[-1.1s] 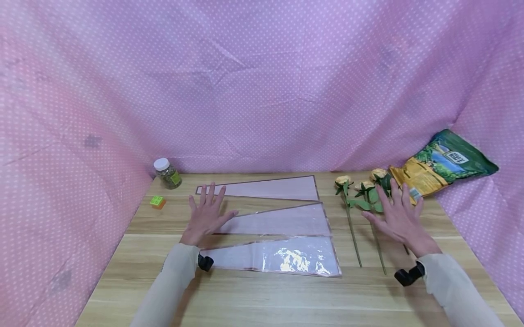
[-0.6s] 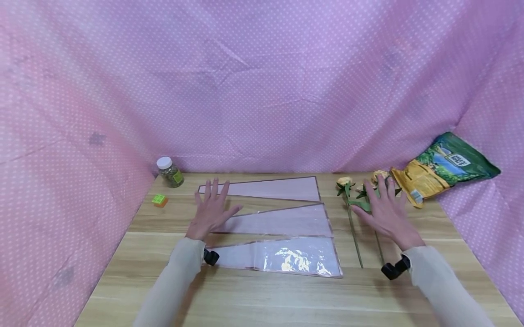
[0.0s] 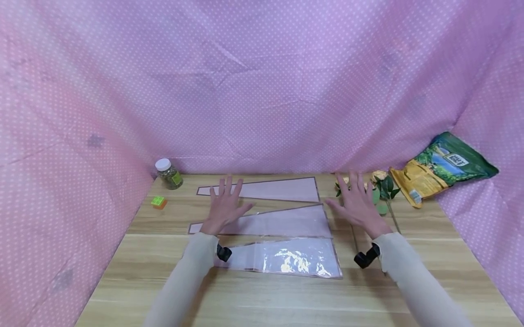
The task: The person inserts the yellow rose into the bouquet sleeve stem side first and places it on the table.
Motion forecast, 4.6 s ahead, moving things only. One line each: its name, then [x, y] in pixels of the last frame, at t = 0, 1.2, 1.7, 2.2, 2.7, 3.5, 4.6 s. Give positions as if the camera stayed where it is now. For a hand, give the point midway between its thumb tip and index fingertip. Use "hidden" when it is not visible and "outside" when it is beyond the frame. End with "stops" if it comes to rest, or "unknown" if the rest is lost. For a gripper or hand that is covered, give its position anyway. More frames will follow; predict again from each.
left hand: [245, 192] [266, 194] [271, 200] [272, 201] unknown
right hand: [333, 186] [303, 191] [301, 197] [297, 199] [300, 193] [302, 197] [309, 194]

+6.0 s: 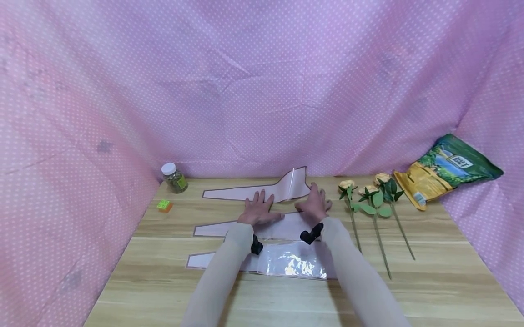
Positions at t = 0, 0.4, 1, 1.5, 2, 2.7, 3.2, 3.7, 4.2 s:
right hand: [303, 196] [304, 192] [296, 195] [308, 194] [318, 189] [317, 171] [319, 173] [316, 177] [315, 180]

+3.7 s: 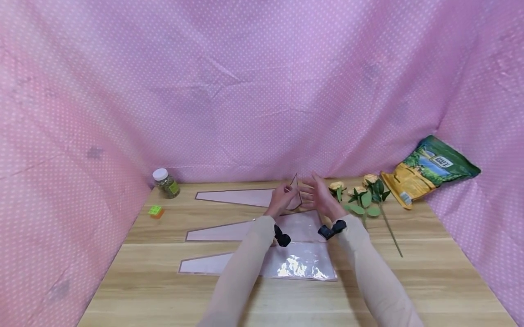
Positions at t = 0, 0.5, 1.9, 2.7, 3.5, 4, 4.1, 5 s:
right hand: [306, 179] [305, 182] [302, 193] [309, 200] [316, 186] [340, 183] [345, 186] [348, 224]

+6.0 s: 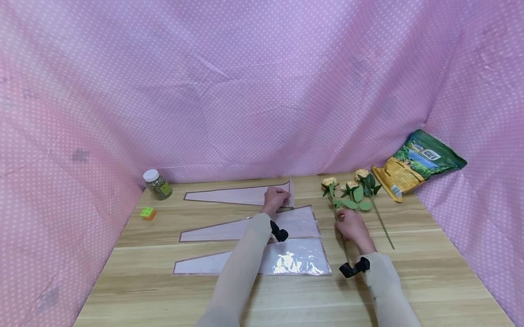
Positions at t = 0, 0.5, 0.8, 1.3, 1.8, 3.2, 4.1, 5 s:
yellow rose: [337, 214] [336, 213] [336, 211] [340, 206] [346, 201] [364, 197] [362, 190] [339, 180]
right hand: [337, 220] [338, 221] [339, 217] [341, 212] [345, 206] [356, 200] [353, 192] [332, 181]

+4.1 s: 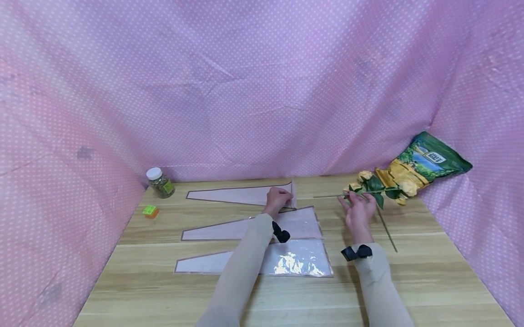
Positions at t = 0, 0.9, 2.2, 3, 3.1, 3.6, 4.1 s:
yellow rose: [368, 193] [345, 182] [337, 181] [328, 184] [328, 184] [324, 185] [322, 184]
right hand: [356, 193] [336, 182] [329, 183] [322, 184] [321, 185] [320, 186] [324, 183]

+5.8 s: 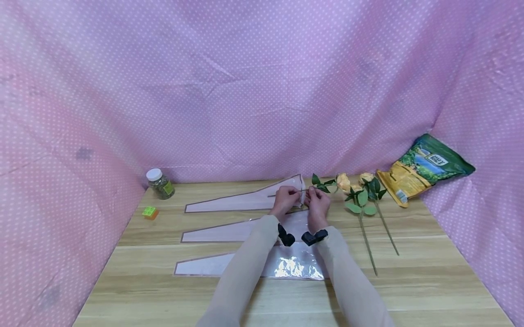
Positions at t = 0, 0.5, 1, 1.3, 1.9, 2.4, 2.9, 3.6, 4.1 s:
yellow rose: [308, 190] [307, 189] [307, 189] [307, 189] [305, 188] [301, 188] [298, 189] stops
right hand: [309, 188] [313, 188] [320, 187] [322, 187] [320, 187] [315, 189] [312, 190] stops

